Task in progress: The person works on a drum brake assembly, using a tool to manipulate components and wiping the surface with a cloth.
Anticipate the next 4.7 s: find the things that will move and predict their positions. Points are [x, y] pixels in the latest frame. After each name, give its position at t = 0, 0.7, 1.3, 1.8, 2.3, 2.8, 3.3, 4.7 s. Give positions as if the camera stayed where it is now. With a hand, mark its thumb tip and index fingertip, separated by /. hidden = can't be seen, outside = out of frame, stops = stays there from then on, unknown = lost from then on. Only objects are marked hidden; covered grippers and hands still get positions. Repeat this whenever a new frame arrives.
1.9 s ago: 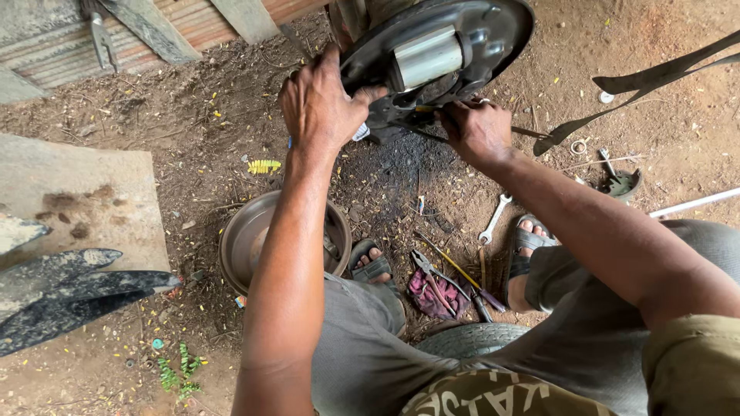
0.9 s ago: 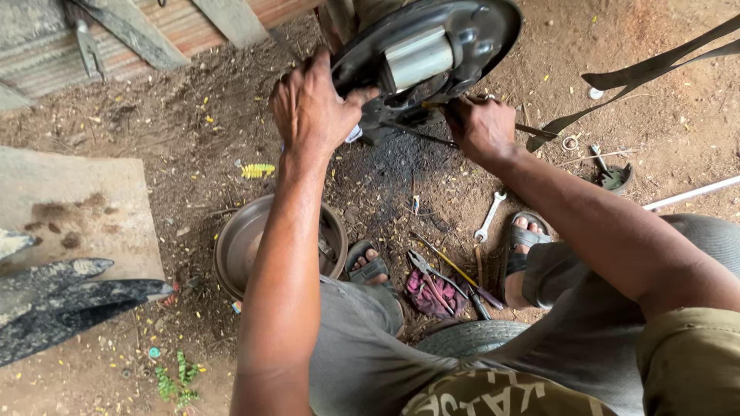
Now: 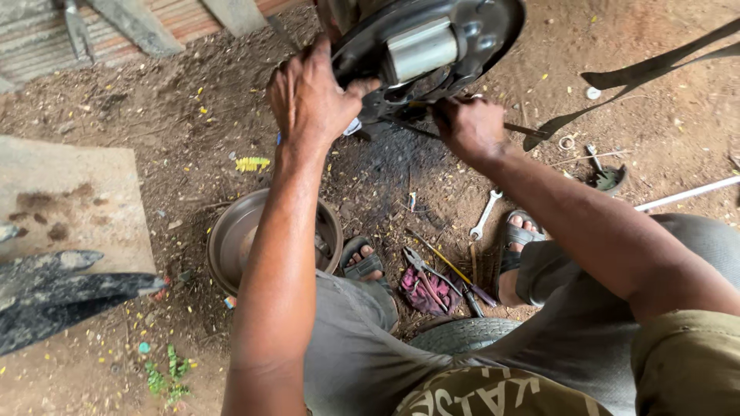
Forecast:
flat metal blade with yellow tip: [476, 118] [483, 116] [473, 121] [511, 107] [463, 150] [452, 149] [439, 156] [372, 142]
left hand: [372, 83]/[327, 42] [372, 82]/[329, 42] [375, 82]/[331, 38] [373, 76]/[329, 38] [378, 78]/[330, 36] [381, 78]/[332, 31] [373, 83]/[324, 21] [375, 85]/[329, 42]
right hand: [436, 109]/[441, 111] [438, 105]/[440, 105] [429, 111]/[430, 108] [459, 98]/[450, 83] [446, 119]/[439, 93] [451, 109]/[441, 84] [433, 110]/[428, 96] [401, 108]/[395, 109]

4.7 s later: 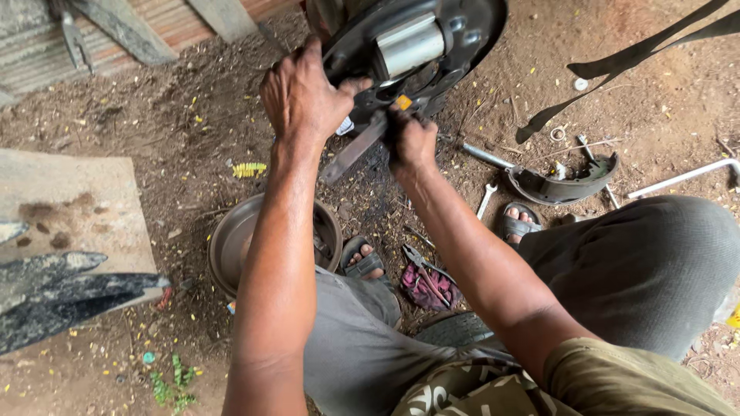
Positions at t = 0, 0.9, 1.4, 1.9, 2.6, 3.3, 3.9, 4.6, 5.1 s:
flat metal blade with yellow tip: [364, 141] [386, 173] [379, 157] [376, 155] [369, 160] [396, 176] [517, 89] [492, 104] [478, 114]
grey-white wiping cloth: [345, 126] [344, 125] [345, 125] [345, 125] [346, 128] [344, 127] [349, 139] [430, 144] [435, 143]
left hand: [363, 83]/[317, 45] [363, 81]/[318, 46] [365, 80]/[319, 51] [365, 81]/[320, 55] [366, 83]/[323, 51] [363, 82]/[313, 41] [331, 97]/[292, 65] [410, 115]/[370, 132] [422, 115]/[373, 121]
right hand: [391, 107]/[385, 108] [396, 131]/[401, 112] [384, 128]/[394, 112] [381, 125]/[388, 109] [382, 125]/[391, 108] [412, 134]/[412, 118] [485, 95]/[480, 99] [462, 101]/[460, 87] [449, 114]/[456, 106]

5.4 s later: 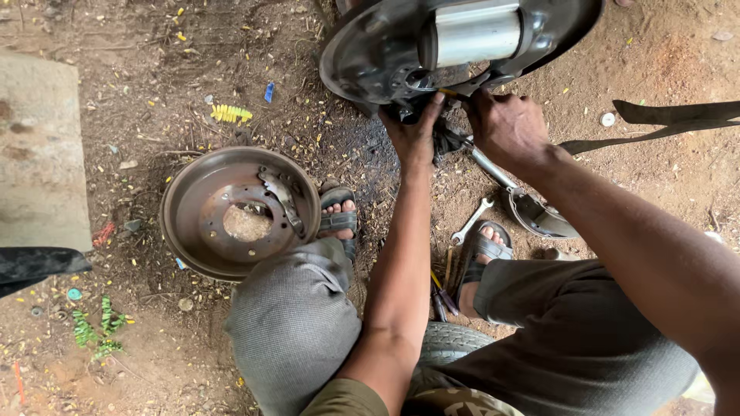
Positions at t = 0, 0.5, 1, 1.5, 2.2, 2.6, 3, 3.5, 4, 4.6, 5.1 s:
flat metal blade with yellow tip: [499, 118] [499, 122] [496, 119] [501, 126] [500, 122] [499, 124] [499, 124] [493, 123] [493, 125] [491, 124] [521, 125]
left hand: [439, 104]/[379, 89] [395, 114]/[401, 86] [398, 113]/[408, 85] [405, 112]/[400, 89] [443, 109]/[390, 85] [444, 112]/[385, 89] [444, 110]/[393, 87] [446, 108]/[389, 87] [447, 110]/[395, 88] [443, 110]/[393, 90] [448, 112]/[385, 90]
right hand: [470, 108]/[477, 100] [467, 111]/[471, 101] [468, 112]/[477, 108] [474, 113]/[465, 95] [479, 113]/[480, 100] [473, 113]/[476, 97] [470, 108]/[468, 96] [465, 111]/[472, 103] [467, 111]/[467, 104] [466, 112]/[471, 102] [497, 116]/[499, 94]

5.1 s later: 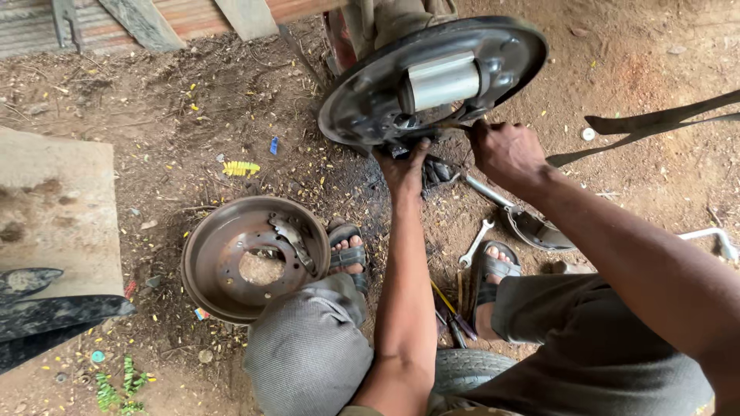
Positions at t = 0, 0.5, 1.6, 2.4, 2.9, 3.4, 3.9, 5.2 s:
flat metal blade with yellow tip: [499, 146] [483, 148] [484, 149] [484, 151] [481, 151] [475, 151] hidden [540, 150]
grey-white wiping cloth: [435, 170] [434, 168] [434, 168] [434, 170] [434, 172] [432, 168] [436, 167] [403, 171]
left hand: [431, 141]/[374, 127] [428, 142]/[379, 125] [427, 139]/[378, 124] [429, 141]/[382, 126] [430, 144]/[377, 128] [426, 142]/[381, 126] [428, 138]/[384, 128] [380, 153]/[374, 144]
right hand: [476, 139]/[476, 120] [465, 141]/[460, 126] [454, 134]/[453, 125] [454, 140]/[456, 138] [460, 140]/[459, 128] [451, 139]/[456, 140] [451, 138]/[442, 121] [496, 142]/[507, 151]

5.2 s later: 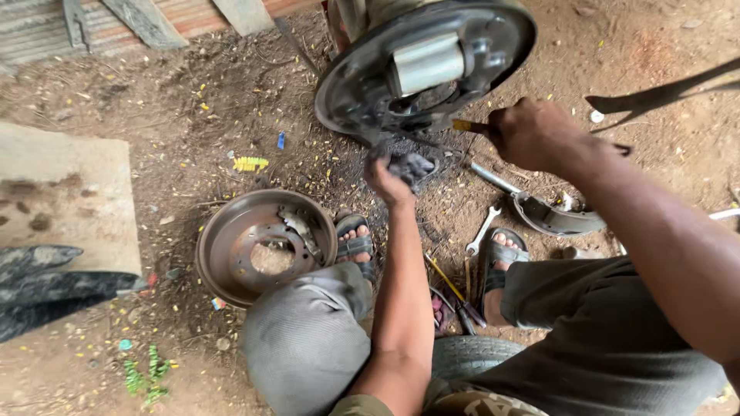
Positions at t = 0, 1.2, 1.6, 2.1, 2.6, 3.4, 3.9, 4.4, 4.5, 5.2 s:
flat metal blade with yellow tip: [538, 138] [582, 125] [575, 121] [577, 129] [576, 136] [559, 144] [528, 98] [467, 118] [457, 122] [466, 126]
grey-white wiping cloth: [408, 168] [385, 124] [390, 167] [399, 168] [403, 179] [384, 188] [229, 170] [258, 143] [271, 130] [343, 122]
left hand: [385, 152]/[380, 143] [387, 124]/[377, 112] [379, 154]/[368, 112] [400, 155]/[382, 105] [398, 169]/[385, 128] [384, 165]/[379, 162] [213, 123]/[217, 107] [257, 75]/[236, 51] [282, 55]/[252, 29] [371, 96]/[323, 18]
right hand: [493, 133]/[506, 142] [532, 110]/[538, 116] [526, 111]/[532, 114] [526, 115]/[533, 122] [526, 125]/[530, 129] [511, 149]/[501, 147] [511, 104]/[498, 79] unknown

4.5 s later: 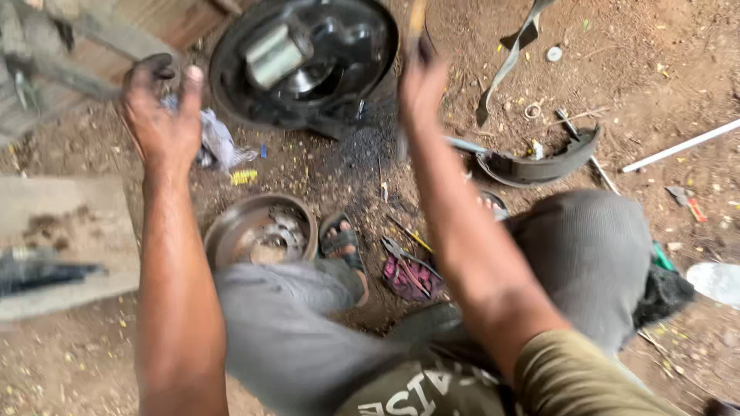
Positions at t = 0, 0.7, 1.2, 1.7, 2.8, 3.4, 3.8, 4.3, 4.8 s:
flat metal blade with yellow tip: [409, 79] [415, 81] [414, 79] [412, 86] [391, 123] [387, 96] [385, 95] [391, 83] [393, 85]
grey-white wiping cloth: [215, 139] [249, 117] [250, 118] [251, 124] [251, 121] stops
left hand: [198, 74]/[170, 60] [271, 86]/[200, 33] [264, 90]/[193, 35] [265, 90]/[192, 38] [270, 87]/[195, 36] [268, 86]/[196, 38] [271, 87]/[200, 36] [267, 89]/[195, 34] [269, 88]/[196, 29]
right hand: [409, 33]/[415, 29] [388, 69]/[390, 52] [385, 59]/[382, 50] [391, 66]/[388, 55] [377, 72]/[375, 70] [376, 71]/[377, 60] [376, 65]/[378, 56] [377, 57]/[380, 49] [378, 56]/[381, 48]

